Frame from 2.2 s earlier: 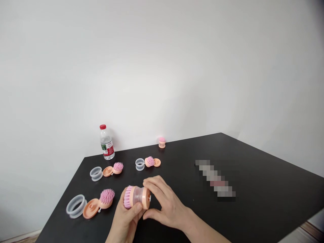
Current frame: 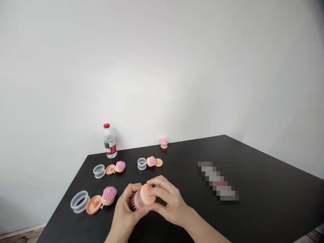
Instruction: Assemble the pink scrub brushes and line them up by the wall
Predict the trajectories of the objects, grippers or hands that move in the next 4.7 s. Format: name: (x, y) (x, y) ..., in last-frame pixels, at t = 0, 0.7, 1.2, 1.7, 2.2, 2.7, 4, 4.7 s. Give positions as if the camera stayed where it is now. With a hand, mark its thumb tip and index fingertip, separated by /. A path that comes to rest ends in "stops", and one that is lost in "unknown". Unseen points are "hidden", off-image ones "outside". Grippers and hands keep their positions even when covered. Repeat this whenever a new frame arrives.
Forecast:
left hand: (153, 204)/(144, 190) (152, 204)/(145, 191) (151, 206)/(145, 190) (150, 202)/(143, 187) (150, 200)/(143, 190) (149, 204)/(142, 192) (141, 191)/(146, 201) (151, 205)/(148, 195)
right hand: (149, 209)/(148, 196) (149, 208)/(148, 196) (147, 210)/(144, 184) (154, 200)/(147, 181) (149, 201)/(146, 181) (149, 200)/(146, 184) (152, 209)/(145, 191) (150, 193)/(151, 194)

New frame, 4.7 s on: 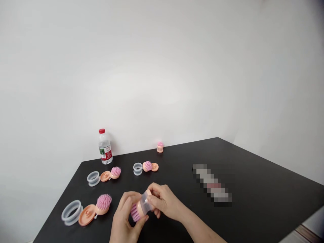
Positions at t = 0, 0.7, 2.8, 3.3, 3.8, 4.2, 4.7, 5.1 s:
pink scrub brush with clear body and peach cap: (142, 206) (140, 211) (165, 145) stops
clear plastic brush body: (138, 169) (138, 169) (135, 171) (141, 202) (138, 198) (135, 200) (139, 201) (139, 204)
pink bristle brush head: (147, 166) (147, 166) (147, 166) (147, 166) (147, 145) (148, 191) (150, 198) (151, 202)
right hand: (146, 198)/(147, 200) (144, 211)/(137, 203) (136, 177)/(132, 167) (140, 179)/(141, 169) (139, 153)/(139, 145) (145, 205)/(142, 186) (147, 212)/(144, 193) (146, 220)/(148, 199)

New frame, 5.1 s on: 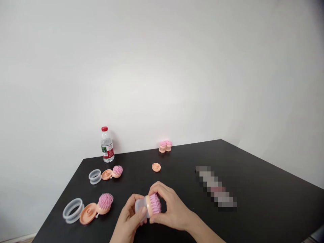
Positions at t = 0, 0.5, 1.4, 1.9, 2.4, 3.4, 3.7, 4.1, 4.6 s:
clear plastic brush body: (141, 207) (138, 205) (138, 204) (142, 204) hidden (135, 204) (137, 201) (143, 203) (139, 207)
pink bristle brush head: (153, 205) (149, 201) (148, 199) (152, 199) (152, 200) (147, 204) (145, 213) (140, 222) (138, 221)
round peach cap: (156, 167) (156, 167) (156, 167) (156, 167) (156, 167) (155, 168) (153, 173) (149, 180) (144, 197)
left hand: (145, 206)/(146, 204) (145, 205)/(143, 197) stops
right hand: (148, 223)/(150, 201) (148, 229)/(146, 184) (150, 216)/(148, 180) (151, 221)/(148, 179) (150, 219)/(147, 185) (155, 174)/(151, 162) (150, 175)/(149, 171) (146, 186)/(147, 174) (146, 209)/(148, 194)

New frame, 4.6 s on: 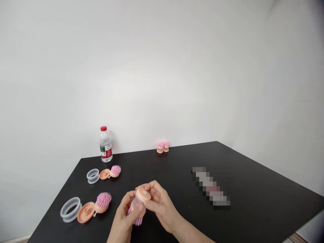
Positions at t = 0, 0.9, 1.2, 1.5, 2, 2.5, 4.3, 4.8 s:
clear plastic brush body: (138, 205) (141, 211) (140, 209) (140, 207) (138, 217) (140, 209) (152, 151) (152, 151)
pink bristle brush head: (137, 217) (133, 219) (132, 213) (132, 210) (133, 218) (132, 212) (152, 147) (152, 147)
round peach cap: (144, 194) (149, 206) (149, 204) (150, 203) (147, 207) (151, 206) (152, 153) (152, 153)
left hand: (142, 202)/(142, 193) (145, 208)/(149, 206) (151, 218)/(148, 204) (151, 214)/(143, 199) (145, 226)/(144, 203) (150, 217)/(143, 199) unknown
right hand: (145, 206)/(146, 192) (148, 224)/(142, 199) (146, 212)/(151, 211) (145, 203)/(151, 205) (150, 238)/(146, 206) (146, 221)/(144, 200) (151, 149)/(154, 148) (124, 172)/(123, 159)

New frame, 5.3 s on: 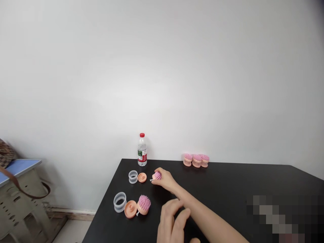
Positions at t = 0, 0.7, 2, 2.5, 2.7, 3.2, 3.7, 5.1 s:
clear plastic brush body: (133, 177) (134, 178) (171, 223) (174, 231) (172, 224) (169, 221) (172, 222) (180, 232)
pink bristle brush head: (156, 177) (188, 212) (184, 221) (187, 224) (185, 220) (181, 217) (185, 218) (191, 237)
left hand: (189, 228)/(187, 210) (142, 173)/(139, 168) (184, 234)/(181, 215) (186, 241)/(185, 219) (184, 240)/(179, 213) (183, 235)/(174, 209) (182, 234)/(174, 208) outside
right hand: (153, 181)/(154, 174) (186, 222)/(182, 204) (177, 235)/(177, 213) (180, 228)/(179, 214) (182, 234)/(178, 200) (182, 226)/(179, 201) (182, 222)/(178, 212) (177, 214)/(180, 228)

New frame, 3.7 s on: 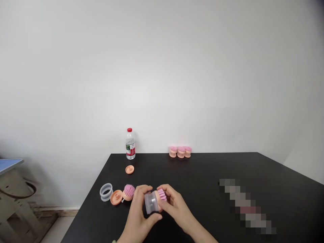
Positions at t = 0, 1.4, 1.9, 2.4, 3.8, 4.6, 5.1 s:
clear plastic brush body: (151, 202) (157, 209) (150, 217) (145, 213) (149, 199) (151, 205) (151, 210)
pink bristle brush head: (161, 198) (165, 212) (161, 214) (149, 199) (141, 200) (143, 202) (143, 208)
round peach cap: (130, 169) (130, 169) (130, 169) (128, 170) (158, 198) (160, 206) (159, 208)
left hand: (157, 210)/(152, 191) (155, 217)/(165, 221) (155, 214)/(156, 200) (147, 212)/(149, 192) (151, 204)/(148, 193) (150, 200)/(152, 203) (150, 194)/(155, 209)
right hand: (157, 201)/(156, 193) (154, 195)/(157, 206) (146, 170)/(146, 175) (123, 169)/(124, 165) (154, 209)/(165, 208) (157, 215)/(153, 197) (160, 214)/(151, 202)

